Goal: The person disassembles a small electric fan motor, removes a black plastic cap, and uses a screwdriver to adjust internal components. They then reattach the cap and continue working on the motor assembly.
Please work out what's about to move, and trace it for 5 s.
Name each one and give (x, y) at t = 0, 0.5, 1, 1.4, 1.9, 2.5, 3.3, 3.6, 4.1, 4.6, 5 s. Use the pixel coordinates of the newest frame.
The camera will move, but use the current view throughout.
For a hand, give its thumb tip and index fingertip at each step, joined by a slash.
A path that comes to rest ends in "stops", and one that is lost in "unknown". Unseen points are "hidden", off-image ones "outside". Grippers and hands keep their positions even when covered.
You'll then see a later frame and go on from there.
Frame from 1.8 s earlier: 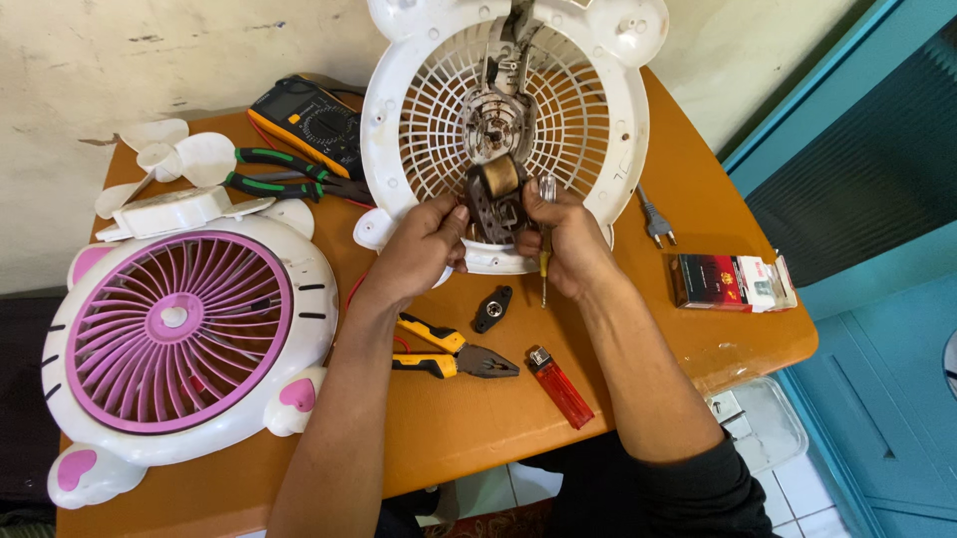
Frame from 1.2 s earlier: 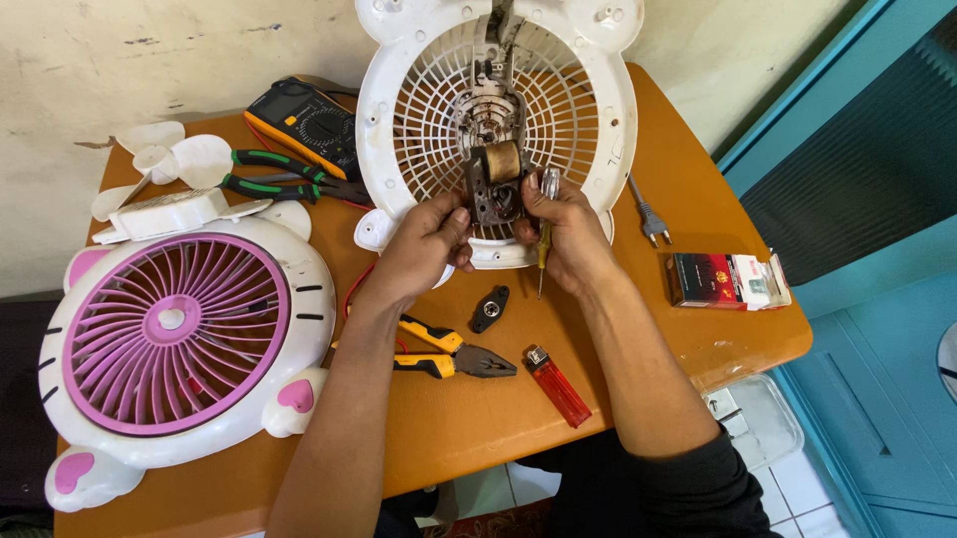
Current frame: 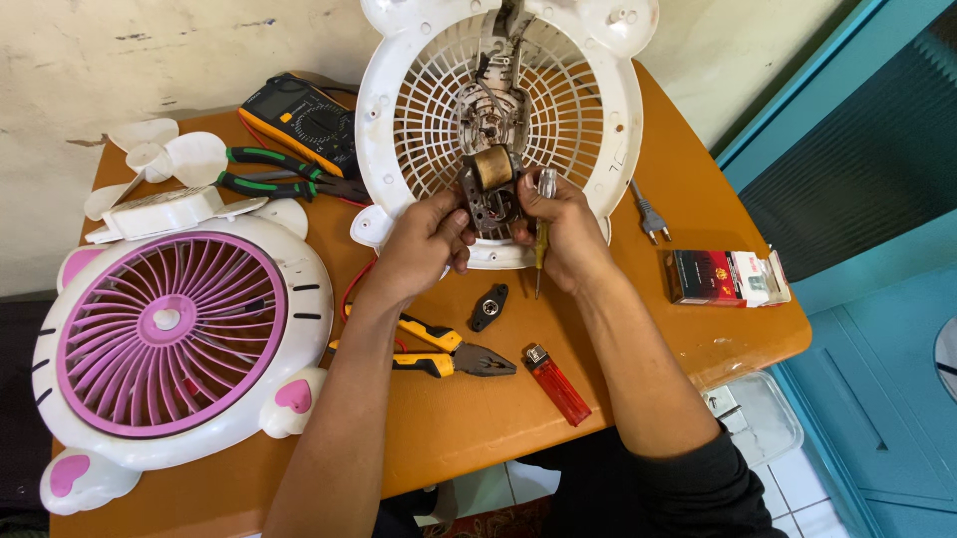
fan motor with copper coil: (492, 191) (485, 191) (482, 196) (475, 192) (476, 191) (473, 192) (482, 184) (490, 174) (503, 165) (503, 171) (514, 177)
white rear fan grille housing: (499, 114) (500, 112) (499, 112) (494, 111) (493, 112) (480, 112) (487, 112) (490, 111) (500, 110) (503, 114) (499, 119)
left hand: (466, 214)/(480, 219) (459, 214)/(471, 223) (454, 218)/(470, 228) (450, 215)/(464, 195) (451, 215)/(471, 212) (452, 216)/(469, 214) (461, 215)/(478, 213) (460, 206)/(476, 201) (472, 209)/(484, 188) (477, 212)/(487, 190) (494, 214)/(508, 191)
right hand: (523, 179)/(518, 186) (521, 184)/(514, 198) (522, 192)/(513, 196) (518, 199)/(504, 179) (516, 192)/(504, 178) (515, 194)/(501, 176) (515, 188)/(511, 171) (527, 186)/(520, 174) (539, 182)/(535, 178) (539, 192)/(533, 189) (531, 181)/(516, 195)

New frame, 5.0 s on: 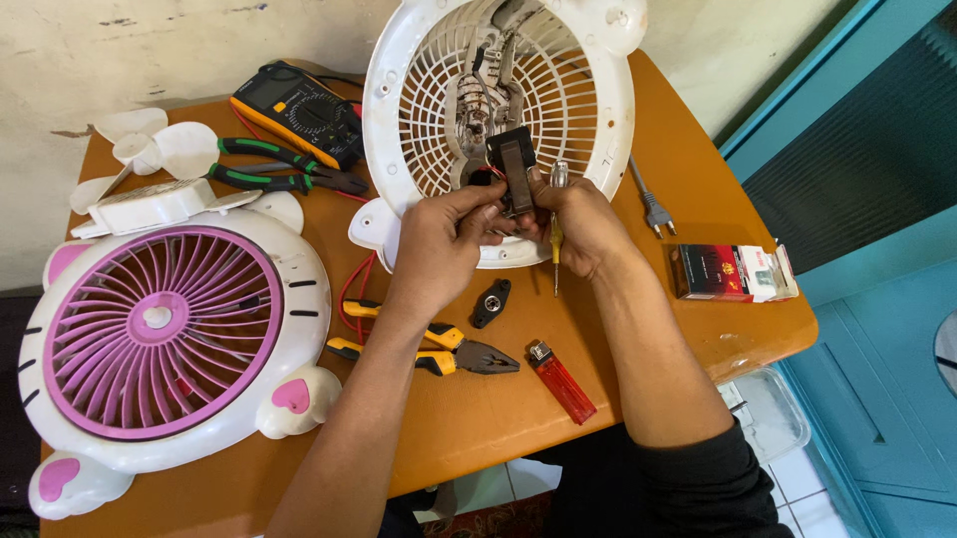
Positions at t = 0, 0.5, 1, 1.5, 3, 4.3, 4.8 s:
fan motor with copper coil: (513, 170) (526, 159) (535, 159) (516, 161) (486, 173) (463, 157) (478, 162)
white rear fan grille housing: (498, 111) (493, 111) (492, 109) (477, 113) stops
clear and yellow screwdriver: (556, 223) (562, 220) (566, 219) (554, 218) (566, 213) (520, 214) (544, 213)
left hand: (493, 210)/(507, 186) (501, 216)/(517, 191) (503, 227)/(527, 192) (511, 204)/(504, 207) (480, 188)/(464, 172) (465, 172)/(468, 167) (479, 181)/(471, 161)
right hand: (531, 175)/(515, 189) (542, 193)/(521, 194) (550, 186)/(529, 193) (526, 167)/(512, 181) (524, 175)/(518, 179) (492, 226)/(488, 223) (507, 220)/(507, 220)

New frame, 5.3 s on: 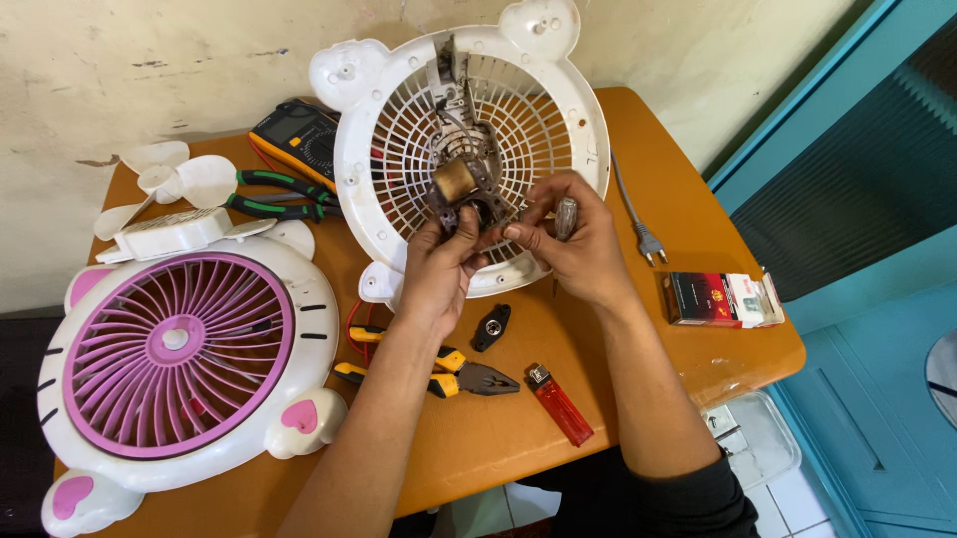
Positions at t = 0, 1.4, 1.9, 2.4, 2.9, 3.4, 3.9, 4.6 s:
white rear fan grille housing: (471, 157) (449, 153) stops
clear and yellow screwdriver: (564, 229) (566, 243) (569, 239) (562, 244) (555, 248) (550, 249) (549, 255) (550, 243)
left hand: (470, 211)/(477, 209) (476, 210)/(476, 203) (489, 223)/(477, 203) stops
right hand: (515, 229)/(532, 206) (515, 221)/(526, 226) (519, 220)/(531, 223) (515, 222)/(524, 225) (514, 227)/(520, 225) (511, 225)/(517, 221) (506, 231)/(509, 221) (507, 225)/(511, 211)

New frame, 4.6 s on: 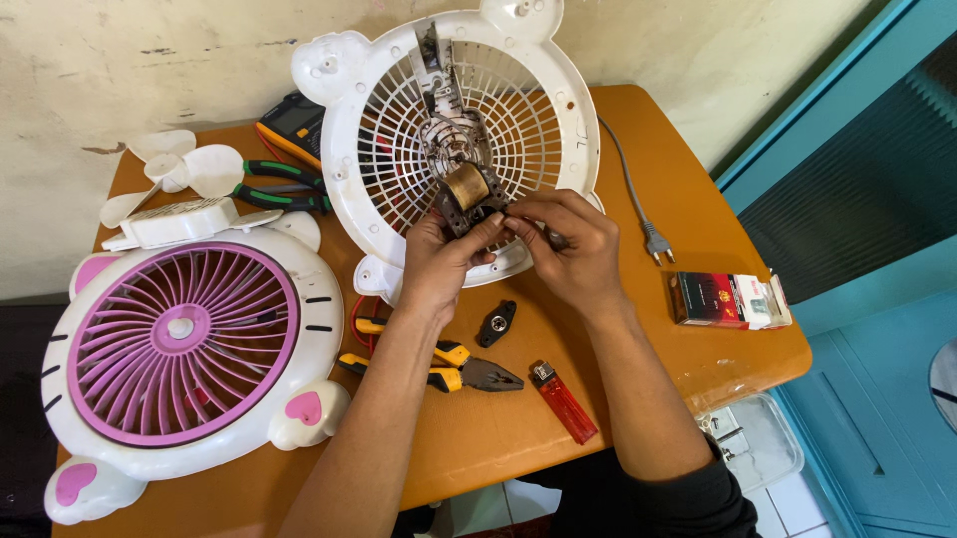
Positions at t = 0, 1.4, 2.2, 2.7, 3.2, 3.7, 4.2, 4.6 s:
clear and yellow screwdriver: (555, 239) (577, 190) (575, 191) (565, 195) (559, 198) (556, 205) (515, 161) (514, 145)
right hand: (511, 220)/(515, 205) (624, 188)/(631, 154) (612, 187)/(621, 154) (582, 190)/(607, 151) (595, 186)/(603, 156) (576, 196)/(590, 172) (539, 155)/(528, 119) (525, 121)/(526, 87)

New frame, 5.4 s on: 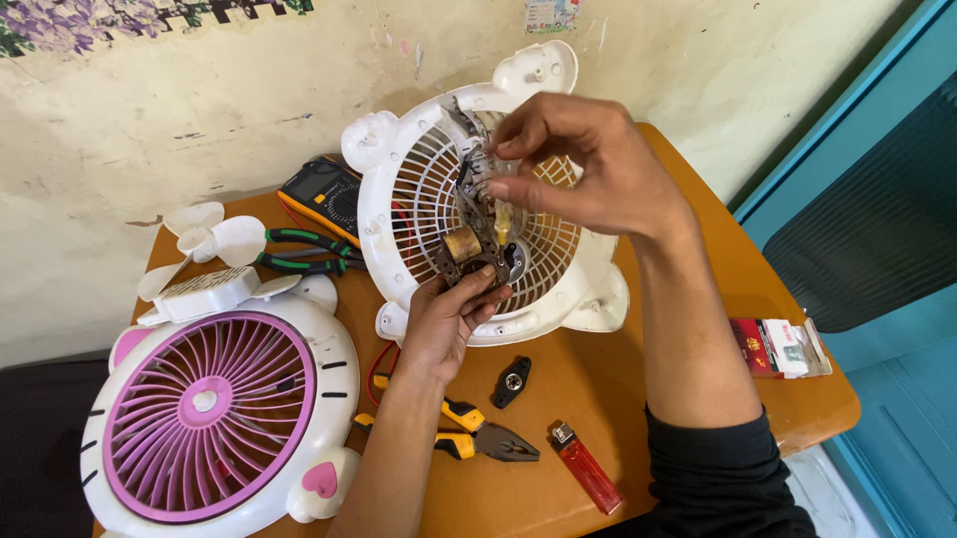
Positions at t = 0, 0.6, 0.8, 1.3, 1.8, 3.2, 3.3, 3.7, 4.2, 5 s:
right hand: (496, 186)/(518, 167) (493, 185)/(514, 170) (502, 190)/(513, 175) (496, 184)/(518, 171) (487, 190)/(508, 175) (499, 187)/(510, 168) (499, 184)/(513, 170) (487, 199)/(500, 182) stops

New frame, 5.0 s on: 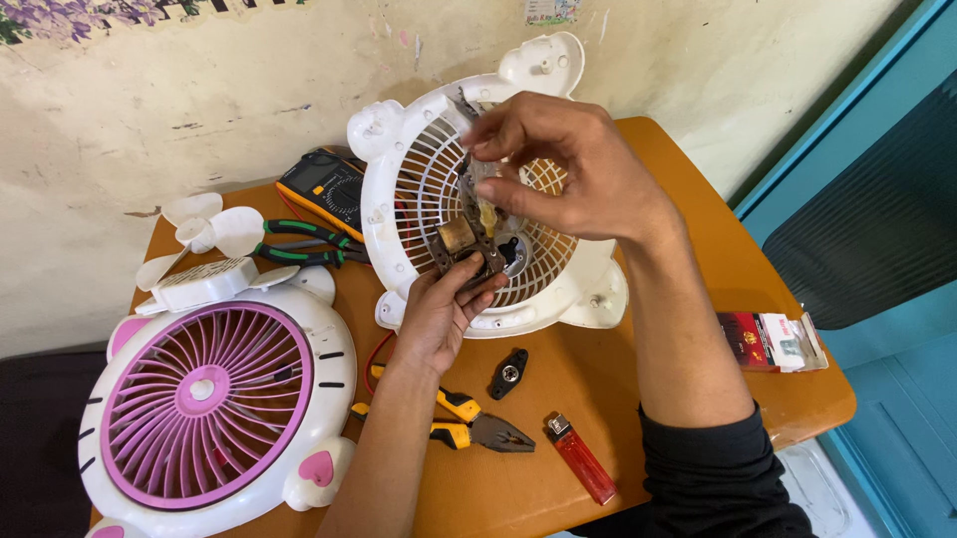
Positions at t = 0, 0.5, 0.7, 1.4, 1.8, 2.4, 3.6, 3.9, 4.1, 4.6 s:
clear and yellow screwdriver: (487, 208) (495, 209) (490, 209) (490, 205) (493, 205) (490, 205) (480, 199) (465, 207) (471, 202) (495, 189)
right hand: (489, 190)/(500, 169) (478, 192)/(502, 164) (480, 198)/(505, 165) (491, 187)/(493, 165) (487, 184)/(486, 149) (483, 176)/(482, 142) (454, 174)/(452, 136) (447, 177)/(432, 143) (429, 187)/(438, 137) (479, 146)/(469, 109)

